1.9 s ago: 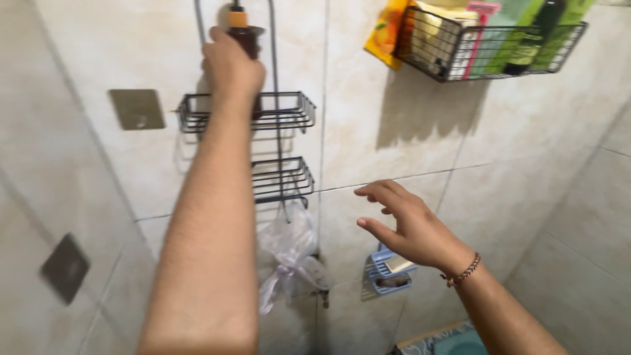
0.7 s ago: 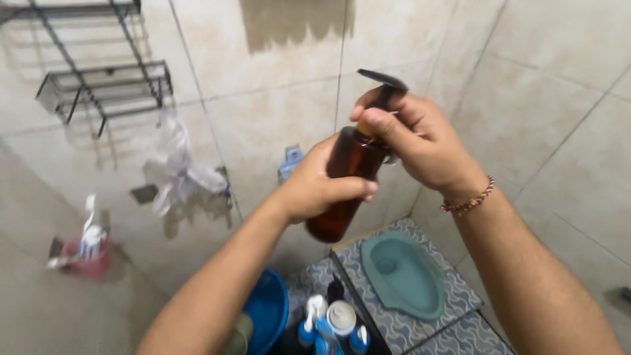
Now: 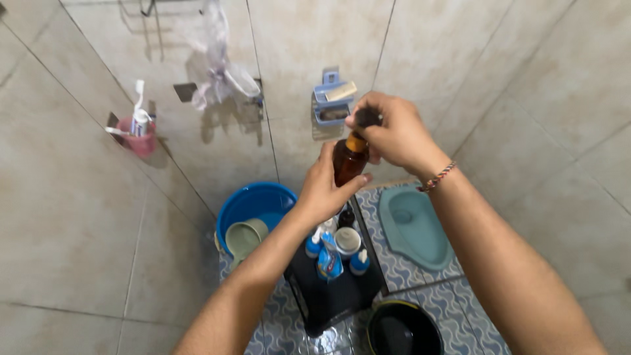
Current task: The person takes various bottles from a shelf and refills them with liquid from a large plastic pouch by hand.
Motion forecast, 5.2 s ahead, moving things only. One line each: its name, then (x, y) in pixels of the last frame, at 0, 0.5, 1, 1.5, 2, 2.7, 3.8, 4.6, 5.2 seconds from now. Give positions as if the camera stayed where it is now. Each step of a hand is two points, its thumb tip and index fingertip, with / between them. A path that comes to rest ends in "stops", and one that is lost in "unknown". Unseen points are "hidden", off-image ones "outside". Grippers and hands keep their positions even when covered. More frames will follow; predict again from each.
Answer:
amber brown pump bottle: (350, 162) (382, 225) (382, 254) (374, 252) (368, 248) hidden (372, 248) stops
clear bottle of white soap: (328, 226) (328, 226) (328, 226) (328, 226) (328, 226) (328, 226) (323, 197) (319, 203) (292, 194)
white pump head with tube: (325, 219) (325, 219) (325, 219) (325, 219) (325, 219) (325, 219) (327, 183) (330, 124) (303, 147)
left hand: (368, 179)/(344, 145) (341, 246)/(334, 231) (340, 251)/(327, 241) (331, 260)/(329, 259) (330, 264)/(331, 262) (337, 251)/(325, 263) (311, 226)/(294, 209) (345, 200)/(315, 153) (316, 208)/(278, 167)
right hand: (351, 123)/(355, 123) (384, 208)/(393, 196) (389, 242)/(394, 233) (380, 247)/(384, 235) (377, 252)/(373, 242) (351, 227)/(350, 217) (331, 187)/(329, 180) (334, 144)/(322, 112) (302, 157)/(332, 133)

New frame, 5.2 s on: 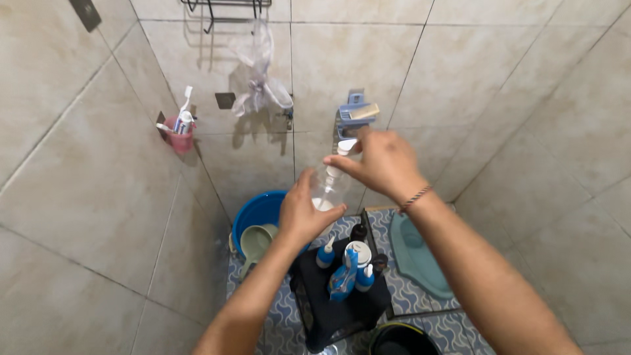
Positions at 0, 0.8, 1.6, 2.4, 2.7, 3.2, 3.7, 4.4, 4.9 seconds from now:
blue and white refill pouch: (344, 276) (344, 276) (344, 276) (344, 276) (344, 276) (344, 276) (344, 276) (351, 272) (358, 283)
clear bottle of white soap: (326, 193) (340, 233) (335, 244) (323, 267) (324, 272) (328, 266) stops
white pump head with tube: (341, 155) (350, 215) (378, 216) (394, 237) (382, 241) (379, 247) stops
left hand: (344, 208)/(314, 170) (352, 246)/(335, 216) (345, 256)/(327, 232) (332, 274)/(318, 255) (332, 279)/(319, 258) (332, 277)/(321, 251) (330, 283)/(317, 254) (347, 283)/(351, 271) (348, 288)/(349, 284)
right hand: (338, 163)/(364, 146) (347, 219)/(352, 209) (386, 213)/(385, 212) (405, 239)/(403, 237) (391, 241)/(390, 241) (378, 248)/(376, 245) (385, 240)/(384, 239) (360, 254)/(354, 246) (366, 262)/(365, 261)

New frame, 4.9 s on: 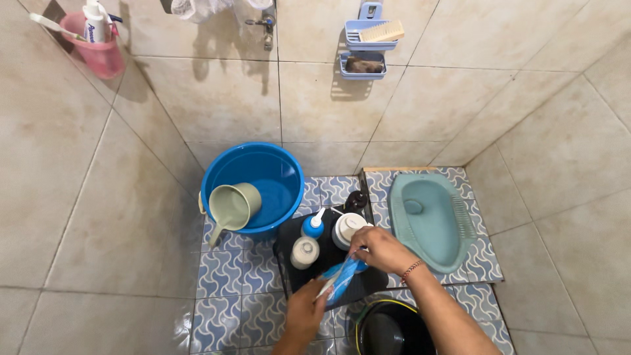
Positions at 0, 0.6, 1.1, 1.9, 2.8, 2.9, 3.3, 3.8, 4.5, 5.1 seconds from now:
blue and white refill pouch: (341, 279) (265, 279) (278, 278) (265, 259) (283, 216) (285, 218) (285, 227) (286, 225) (289, 223) (293, 222)
clear bottle of white soap: (305, 252) (301, 254) (326, 261) (329, 256) stops
left hand: (326, 289)/(328, 282) (246, 289)/(247, 284) (255, 281)/(257, 271) (225, 267)/(236, 252) (242, 239)/(254, 225) (246, 238)/(254, 226) (251, 241)/(254, 232) (255, 237)/(254, 228) (257, 232)/(258, 223) (260, 229)/(260, 220)
right hand: (355, 255)/(353, 254) (305, 257)/(310, 241) (327, 264)/(332, 250) (257, 247)/(256, 243) (336, 209)/(332, 212) (337, 210)/(333, 213) (341, 217)/(336, 218) (344, 219)/(339, 220) stops

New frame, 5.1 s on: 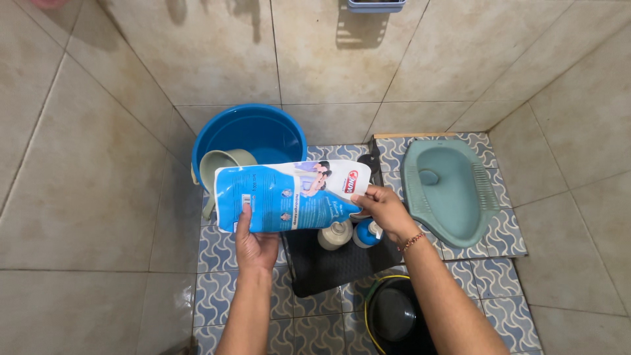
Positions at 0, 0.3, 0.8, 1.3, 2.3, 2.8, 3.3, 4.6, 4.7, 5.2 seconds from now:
blue and white refill pouch: (291, 197) (294, 196) (296, 196) (300, 194) (305, 193) (308, 193) (306, 191) (307, 183) (307, 184) (310, 188)
left hand: (247, 206)/(249, 195) (249, 204)/(249, 193) (252, 203)/(253, 192) (258, 202)/(256, 189) (270, 201)/(263, 184) (274, 199)/(270, 182) (271, 191)/(270, 176) (312, 207)/(305, 188) stops
right hand: (354, 197)/(348, 198) (354, 198)/(349, 200) (354, 201)/(348, 199) (355, 203)/(348, 200) (356, 195)/(350, 191) (358, 197)/(351, 190) (349, 209)/(346, 187) (350, 195)/(346, 180) stops

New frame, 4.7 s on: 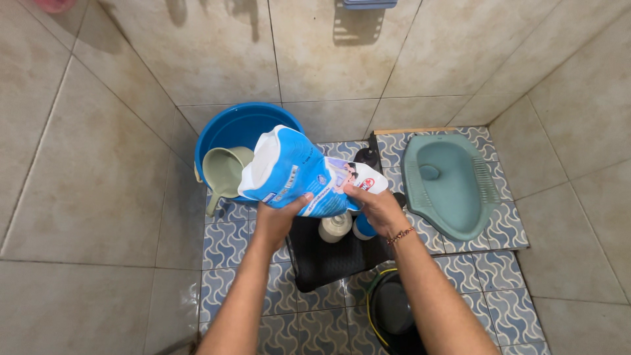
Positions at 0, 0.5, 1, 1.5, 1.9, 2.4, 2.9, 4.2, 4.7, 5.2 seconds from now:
blue and white refill pouch: (306, 177) (308, 182) (310, 185) (309, 184) (313, 188) (309, 190) (309, 188) (309, 186) (306, 185) (305, 183)
left hand: (310, 198)/(303, 179) (313, 198)/(303, 178) (314, 200)/(303, 182) (310, 199)/(298, 178) (313, 203)/(298, 182) (312, 204)/(298, 181) (306, 197)/(296, 174) (303, 193)/(292, 174) (299, 189)/(287, 169) (299, 191)/(286, 169)
right hand: (346, 188)/(343, 171) (350, 182)/(342, 174) (351, 180)/(343, 174) (360, 179)/(352, 174) (353, 194)/(352, 174) (343, 206)/(348, 173) (345, 199)/(349, 186) (345, 220)/(346, 177) (343, 207)/(351, 184) (344, 203)/(351, 186)

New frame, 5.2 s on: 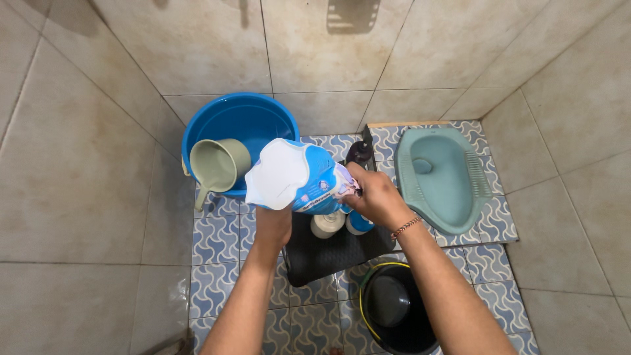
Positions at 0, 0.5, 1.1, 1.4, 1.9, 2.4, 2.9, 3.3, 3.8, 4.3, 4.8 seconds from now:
left hand: (295, 186)/(281, 164) (296, 188)/(281, 165) (297, 185)/(282, 162) (299, 184)/(284, 161) (298, 184)/(284, 162) (301, 186)/(287, 165) (302, 186)/(292, 166) (301, 187)/(289, 165) stops

